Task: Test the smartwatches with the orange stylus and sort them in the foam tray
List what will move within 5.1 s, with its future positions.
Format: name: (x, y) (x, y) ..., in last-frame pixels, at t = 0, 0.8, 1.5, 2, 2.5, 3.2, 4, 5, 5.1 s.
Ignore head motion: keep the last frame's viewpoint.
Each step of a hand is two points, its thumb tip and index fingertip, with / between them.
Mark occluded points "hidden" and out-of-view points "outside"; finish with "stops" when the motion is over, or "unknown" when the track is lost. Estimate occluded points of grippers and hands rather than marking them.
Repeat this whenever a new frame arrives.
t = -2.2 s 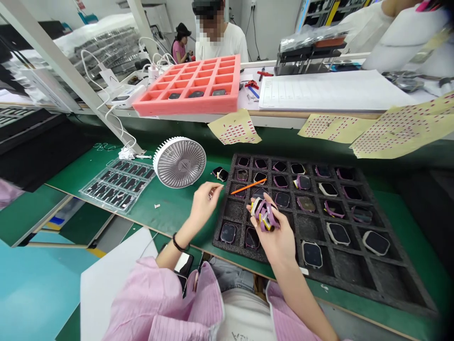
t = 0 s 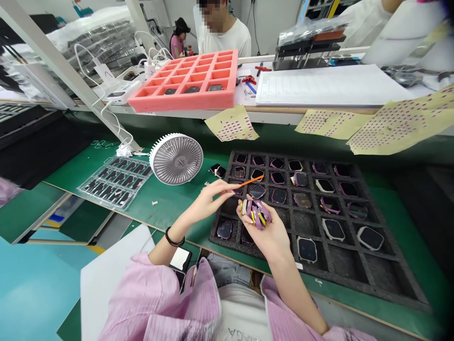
stack of mostly purple smartwatches: (255, 212) (251, 226) (244, 228) (236, 231) (249, 219) (255, 219) (258, 230) (250, 219) (252, 218)
left hand: (231, 195)/(237, 188) (236, 219)/(237, 218) (236, 223)/(235, 215) (224, 206)/(221, 202) (215, 192)/(215, 193) (243, 229)/(249, 228) (247, 237)/(254, 240) (218, 190)/(215, 190) (208, 194)/(206, 195)
right hand: (258, 203)/(252, 198) (249, 211)/(241, 209) (243, 216)/(239, 214) (236, 220)/(230, 214) (249, 210)/(242, 202) (250, 207)/(249, 202) (245, 213)/(257, 221) (248, 210)/(241, 201) (252, 208)/(243, 199)

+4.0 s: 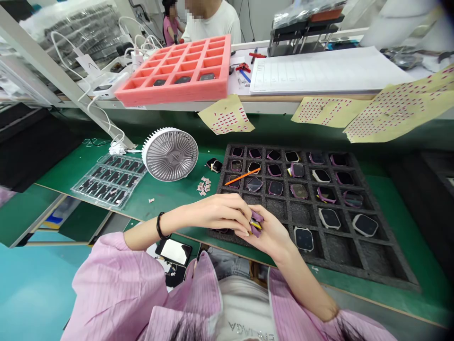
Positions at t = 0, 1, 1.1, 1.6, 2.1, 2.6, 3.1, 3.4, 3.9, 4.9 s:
stack of mostly purple smartwatches: (255, 223) (247, 212) (249, 211) (244, 211) (245, 206) (263, 204) (283, 205) (291, 205) (274, 200) (260, 194)
left hand: (244, 230)/(250, 232) (214, 184)/(211, 185) (204, 189)/(203, 190) (206, 195)/(204, 196) (226, 190)/(225, 191) (256, 194)/(256, 195) (273, 199)/(274, 199) (280, 214)/(285, 202) (267, 216)/(284, 190) (265, 206)/(269, 186)
right hand: (242, 206)/(253, 214) (245, 202)/(237, 194) (248, 201)/(239, 193) (246, 201)/(238, 192) (249, 198)/(249, 185) (260, 201)/(276, 188) (276, 202)/(304, 191) (285, 201)/(311, 190) (265, 196)/(277, 177) (267, 199)/(262, 182)

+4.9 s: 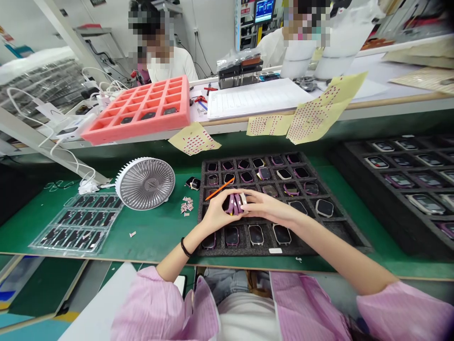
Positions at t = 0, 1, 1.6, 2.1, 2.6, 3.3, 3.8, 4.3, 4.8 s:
stack of mostly purple smartwatches: (236, 204) (241, 199) (247, 200) (246, 206) (246, 206) (247, 207) (249, 213) hidden hidden
left hand: (243, 213)/(241, 194) (246, 212)/(236, 192) (221, 204)/(226, 197) (215, 212)/(220, 207) (218, 214)/(224, 208) (218, 214)/(224, 208) (254, 226)/(257, 199) (255, 217)/(264, 201) (251, 208)/(255, 199)
right hand: (241, 207)/(235, 192) (245, 202)/(241, 197) (243, 204)/(240, 197) (241, 212)/(239, 206) (242, 212)/(238, 205) (241, 212)/(239, 205) (248, 209)/(244, 206) (269, 193)/(262, 192) (282, 203)/(276, 194)

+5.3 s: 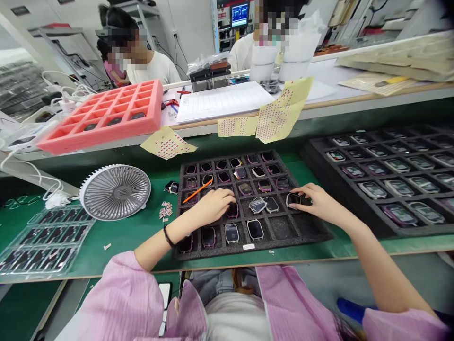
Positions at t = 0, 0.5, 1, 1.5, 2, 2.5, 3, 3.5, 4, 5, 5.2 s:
stack of silver smartwatches: hidden hidden hidden hidden (297, 199) (261, 233) (259, 235) (256, 229) (238, 235) (204, 228) (203, 228)
left hand: (229, 207)/(236, 205) (256, 218)/(257, 203) (269, 207)/(268, 198) (270, 205)/(279, 195) (295, 204)/(304, 197) (260, 239)/(262, 230) (255, 237)/(258, 230) (257, 240)/(262, 227) (232, 238)/(239, 231) (163, 225)/(166, 224) (165, 225)/(167, 227)
right hand: (289, 203)/(290, 196) (301, 204)/(297, 196) (308, 209)/(303, 200) (316, 209)/(310, 200) (325, 216)/(320, 207) (319, 214)/(313, 207) (310, 218)/(304, 210) (307, 219)/(302, 212) (285, 224)/(278, 219) (205, 218)/(193, 215) (203, 217)/(192, 214)

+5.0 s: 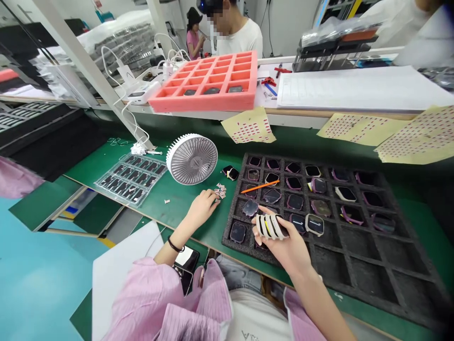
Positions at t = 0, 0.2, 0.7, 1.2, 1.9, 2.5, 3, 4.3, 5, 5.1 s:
stack of silver smartwatches: (270, 226) (269, 225) (275, 223) (275, 231) (268, 229) (275, 219) (268, 223) (254, 249) (267, 222) (269, 219)
left hand: (218, 201)/(219, 201) (217, 202)/(218, 203) (259, 216)/(256, 213) (263, 214)/(264, 213) (258, 208)/(261, 208) (223, 198)/(225, 197) (250, 224)/(258, 222) (249, 259)/(245, 236) (229, 195)/(228, 196) (243, 200)/(242, 201)
right hand: (276, 216)/(259, 207) (274, 215)/(258, 205) (280, 218)/(274, 201) (272, 231)/(279, 208) (272, 220)/(267, 203) (276, 210)/(267, 204) (267, 210)/(257, 209) (251, 236)/(242, 244) (271, 210)/(257, 202) (274, 208)/(263, 197)

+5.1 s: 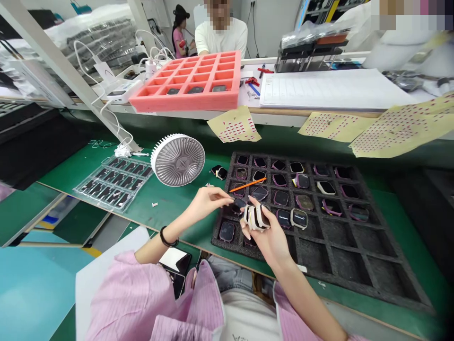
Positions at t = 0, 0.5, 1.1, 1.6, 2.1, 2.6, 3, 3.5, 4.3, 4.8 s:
stack of silver smartwatches: (255, 217) (262, 212) (265, 213) (270, 212) (267, 214) (268, 219) (263, 216) (256, 217) (249, 238) (258, 222)
left hand: (231, 200)/(230, 201) (255, 206)/(252, 204) (262, 206)/(256, 208) (264, 210)/(267, 204) (263, 231)/(261, 201) (257, 229)/(262, 209) (210, 188)/(212, 187) (234, 210)/(243, 208) (254, 241)/(255, 223) (261, 239)/(265, 208)
right hand: (260, 206)/(250, 196) (268, 204)/(264, 191) (267, 206)/(266, 193) (274, 204)/(271, 192) (273, 206)/(272, 193) (268, 210)/(270, 198) (268, 206)/(263, 196) (260, 204)/(246, 199) (245, 222)/(236, 234) (254, 214)/(252, 197)

